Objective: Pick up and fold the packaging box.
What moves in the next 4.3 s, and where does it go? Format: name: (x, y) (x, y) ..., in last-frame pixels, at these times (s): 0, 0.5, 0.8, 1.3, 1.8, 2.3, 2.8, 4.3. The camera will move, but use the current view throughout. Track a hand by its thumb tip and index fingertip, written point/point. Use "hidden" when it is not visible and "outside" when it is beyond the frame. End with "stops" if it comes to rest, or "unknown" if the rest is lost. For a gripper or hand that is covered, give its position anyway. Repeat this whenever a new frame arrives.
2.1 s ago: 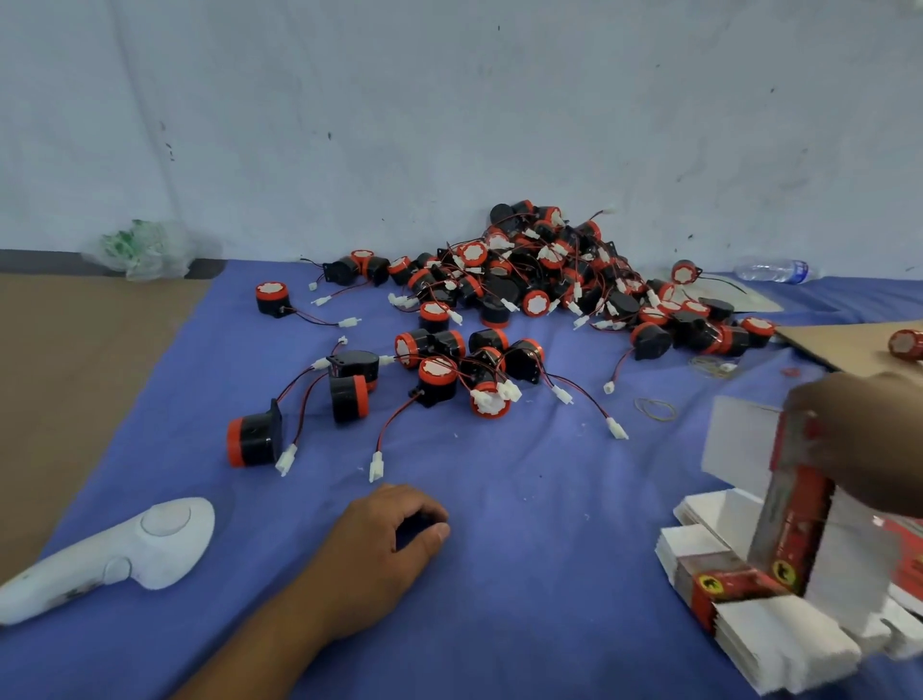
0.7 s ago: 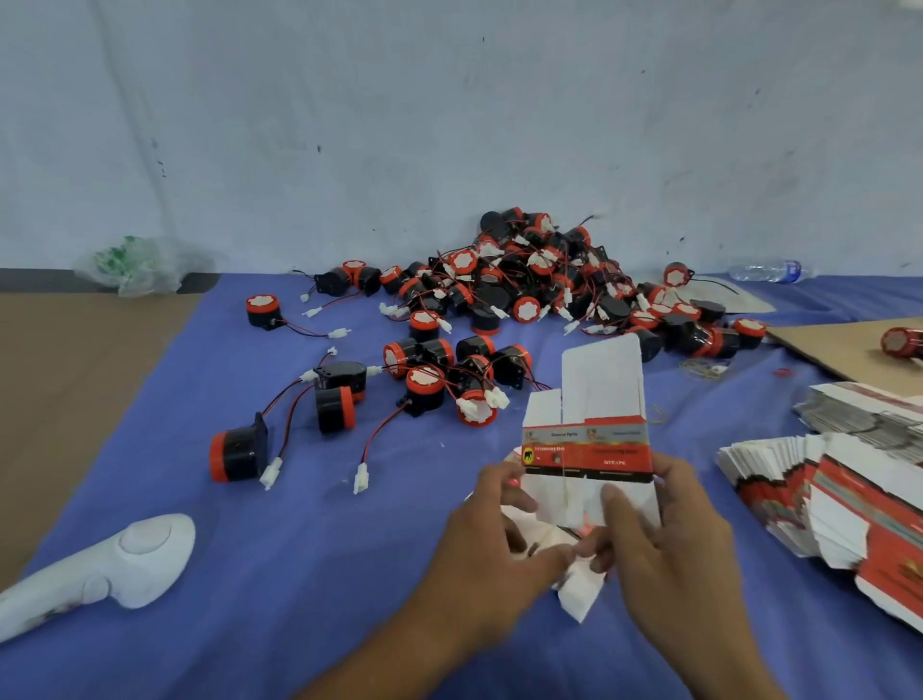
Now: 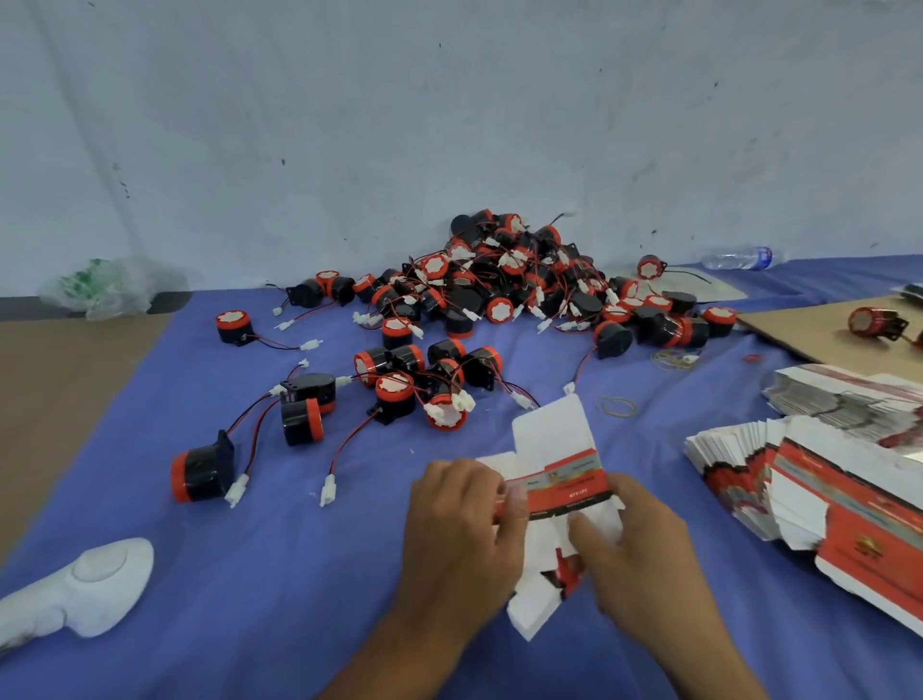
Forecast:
red and white packaging box: (555, 488) (582, 521) (672, 601) (584, 419) (379, 465) (395, 455) (391, 487) (429, 463)
rubber-banded bundle of flat boxes: (537, 577) (502, 566) (520, 563) (643, 508) stops
left hand: (510, 482)/(502, 499) (431, 486)/(449, 477) (446, 486)/(452, 487) (582, 536)/(588, 491) (359, 457)/(377, 452) (361, 464)/(403, 481) (376, 484)/(385, 444) (424, 522)/(381, 418)
right hand: (578, 518)/(572, 503) (631, 524)/(658, 555) (742, 621)/(703, 607) (640, 448)/(630, 467) (374, 536)/(369, 455) (406, 483)/(404, 486) (396, 473)/(401, 475) (473, 431)/(448, 463)

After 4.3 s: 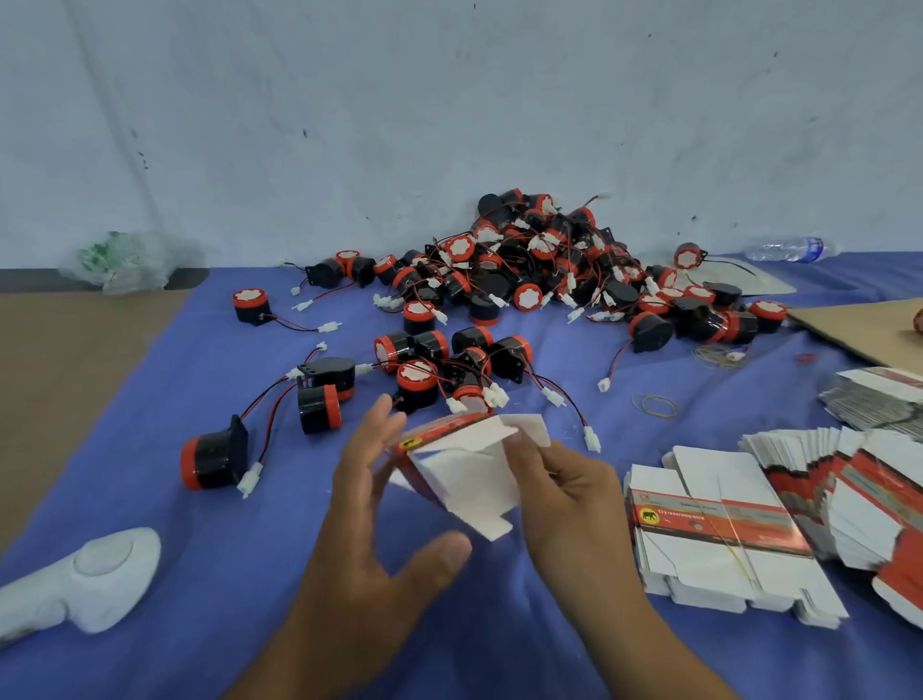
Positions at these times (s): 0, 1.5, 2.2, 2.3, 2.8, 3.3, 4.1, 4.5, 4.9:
red and white packaging box: (461, 465) (470, 540) (437, 517) (433, 499) (432, 496) (416, 487) (425, 521) (439, 531) (449, 531)
left hand: (460, 537)/(408, 411) (468, 505)/(490, 468) (413, 473)/(410, 437) (427, 488)/(382, 401) (478, 551)/(434, 417) (464, 518)/(414, 423) (459, 525)/(432, 429) (488, 575)/(429, 425) (480, 562)/(438, 456)
right hand: (510, 429)/(481, 464) (532, 422)/(491, 484) (437, 475)/(410, 476) (440, 468)/(418, 463) (432, 476)/(418, 438) (432, 482)/(426, 443) (428, 510)/(432, 501) (429, 508)/(406, 464) (447, 499)/(415, 489)

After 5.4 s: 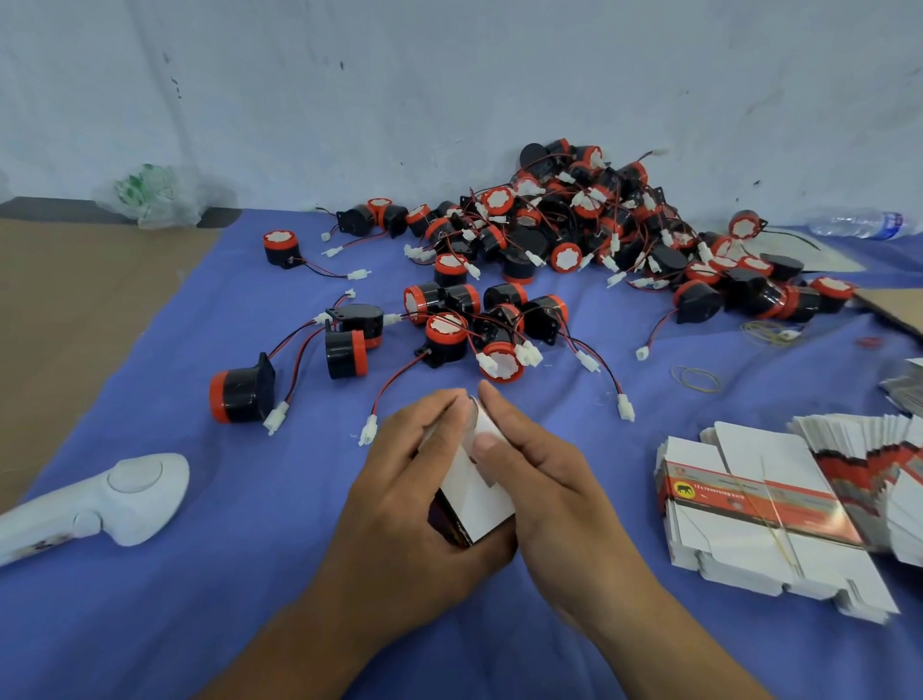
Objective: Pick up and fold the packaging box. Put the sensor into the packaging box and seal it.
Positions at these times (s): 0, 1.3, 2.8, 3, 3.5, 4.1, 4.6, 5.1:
red and white packaging box: (473, 483) (484, 475) (461, 453) (461, 453) (454, 424) (465, 451) (471, 472) (477, 457)
left hand: (510, 501)/(459, 406) (532, 511)/(485, 402) (457, 441)/(449, 392) (455, 448)/(452, 391) (470, 449)/(447, 377) (467, 453)/(435, 429) (472, 490)/(456, 454) (483, 498)/(433, 451)
right hand: (470, 443)/(464, 389) (493, 423)/(463, 434) (489, 429)/(498, 451) (486, 429)/(497, 445) (500, 420)/(520, 358) (507, 442)/(510, 448) (516, 465)/(543, 498) (503, 385)/(502, 330)

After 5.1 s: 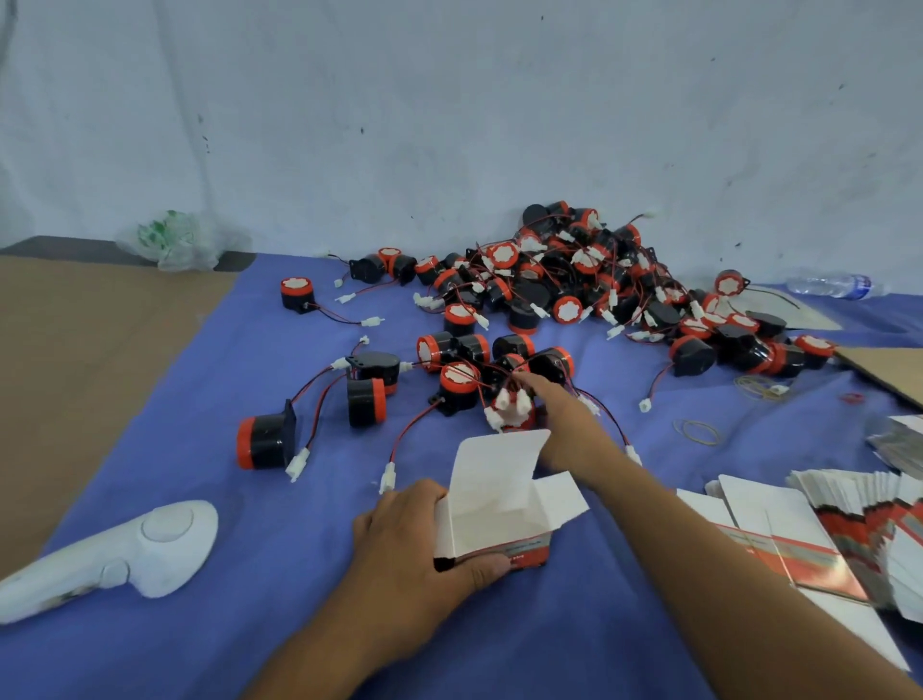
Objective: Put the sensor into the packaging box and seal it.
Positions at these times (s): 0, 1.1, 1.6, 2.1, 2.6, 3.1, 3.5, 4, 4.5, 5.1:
red and white packaging box: (500, 508) (483, 516) (490, 507) (504, 507) (502, 504) (496, 501) (496, 497) (495, 498) (509, 499) (520, 502)
black and orange wired sensor: (512, 408) (513, 488) (512, 509) (513, 516) (515, 523) hidden hidden hidden hidden (533, 504)
left hand: (509, 549)/(457, 501) (510, 558)/(484, 499) (474, 513)/(464, 483) (485, 506)/(497, 514) (497, 541)/(503, 542) (483, 538)/(473, 548) (516, 552)/(478, 538) (508, 545)/(475, 483) (497, 535)/(460, 457) (508, 525)/(499, 508)
right hand: (515, 434)/(513, 380) (514, 516)/(494, 445) (496, 542)/(481, 519) (480, 540)/(495, 510) (502, 481)/(512, 457) (478, 504)/(485, 514) (521, 527)/(484, 539) (501, 532)/(468, 526) (502, 530)/(503, 554) (565, 468)/(553, 463)

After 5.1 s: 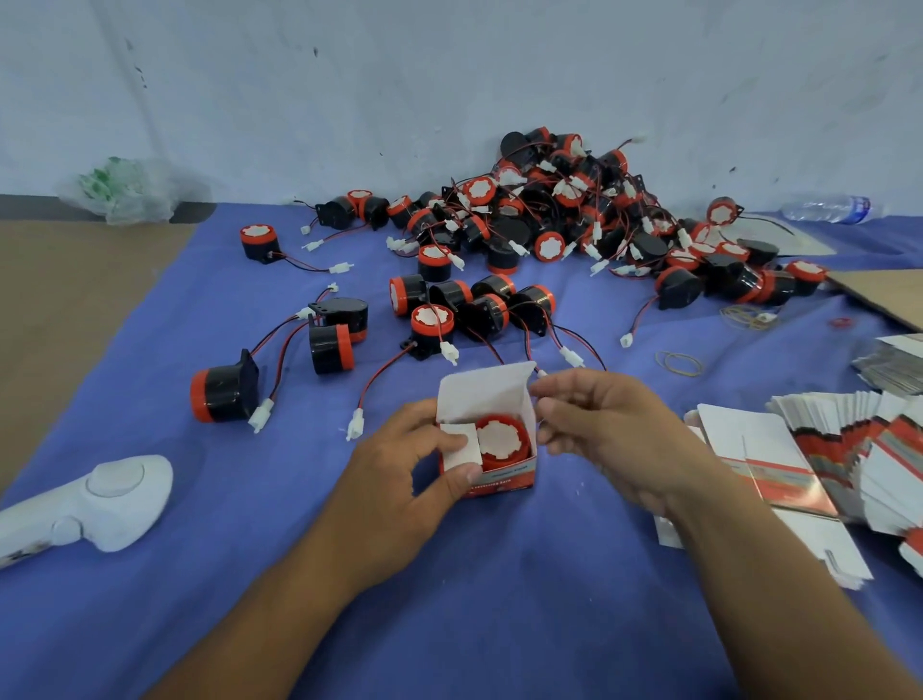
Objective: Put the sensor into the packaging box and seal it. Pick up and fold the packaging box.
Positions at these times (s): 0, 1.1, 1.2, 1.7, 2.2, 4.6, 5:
red and white packaging box: (490, 440) (483, 453) (482, 454) (466, 448) (473, 447) hidden hidden
red and white packaging box: hidden hidden hidden hidden hidden (748, 439) (812, 380)
left hand: (474, 463)/(468, 448) (471, 468)/(464, 390) (461, 450)/(465, 392) (436, 440)/(454, 419) (446, 471)/(458, 454) (445, 453)/(444, 461) (440, 452)/(444, 457)
right hand: (537, 404)/(525, 399) (485, 439)/(472, 406) (485, 440)/(468, 409) (480, 442)/(455, 412) (474, 445)/(449, 429) (798, 446)/(812, 454) (901, 363)/(886, 331)

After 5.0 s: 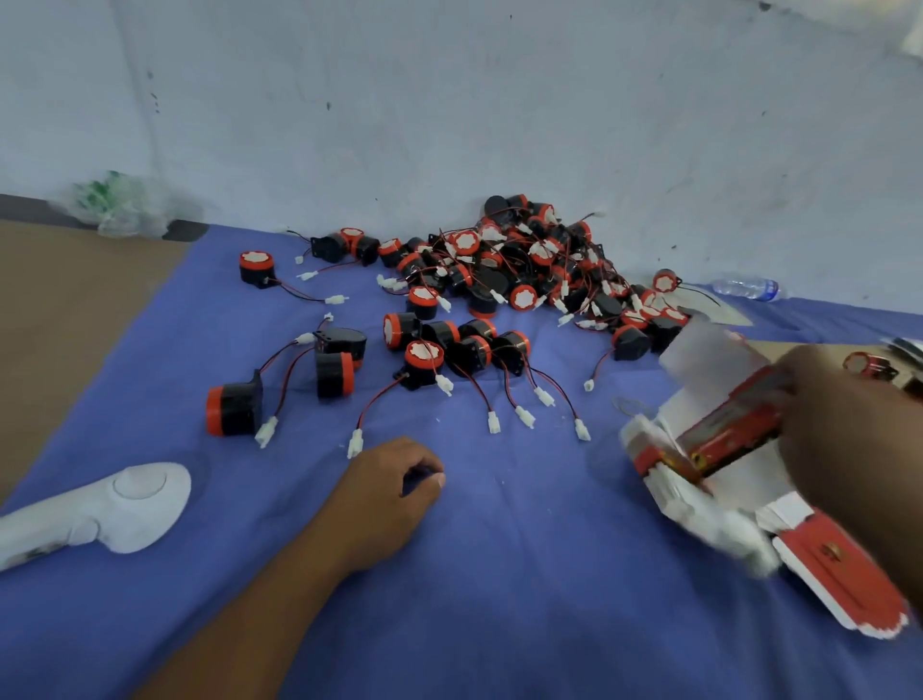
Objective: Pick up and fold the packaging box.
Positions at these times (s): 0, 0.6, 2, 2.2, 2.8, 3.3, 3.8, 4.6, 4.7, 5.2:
rubber-banded bundle of flat boxes: (697, 498) (725, 629) (528, 521) (508, 540) (583, 559) (600, 509) (703, 500) (695, 500) stops
red and white packaging box: (733, 426) (774, 546) (509, 485) (532, 495) (607, 466) (417, 410) (392, 433) (466, 440) (467, 436) (472, 416)
left hand: (437, 473)/(440, 477) (439, 476)/(444, 476) (496, 494)/(488, 459) (432, 458)/(449, 463) (547, 563)/(537, 477) (440, 440)/(437, 412) (401, 448)/(403, 418) (454, 451)/(470, 418) (454, 456)/(453, 410) (438, 458)/(455, 387)
right hand: (792, 416)/(781, 392) (802, 475)/(804, 450) (524, 548)/(496, 490) (570, 526)/(567, 489) (667, 475)/(634, 460) (454, 439)/(460, 402) (585, 469)/(577, 434) (488, 456)/(470, 464) (489, 452)/(474, 451) (510, 448)/(503, 401)

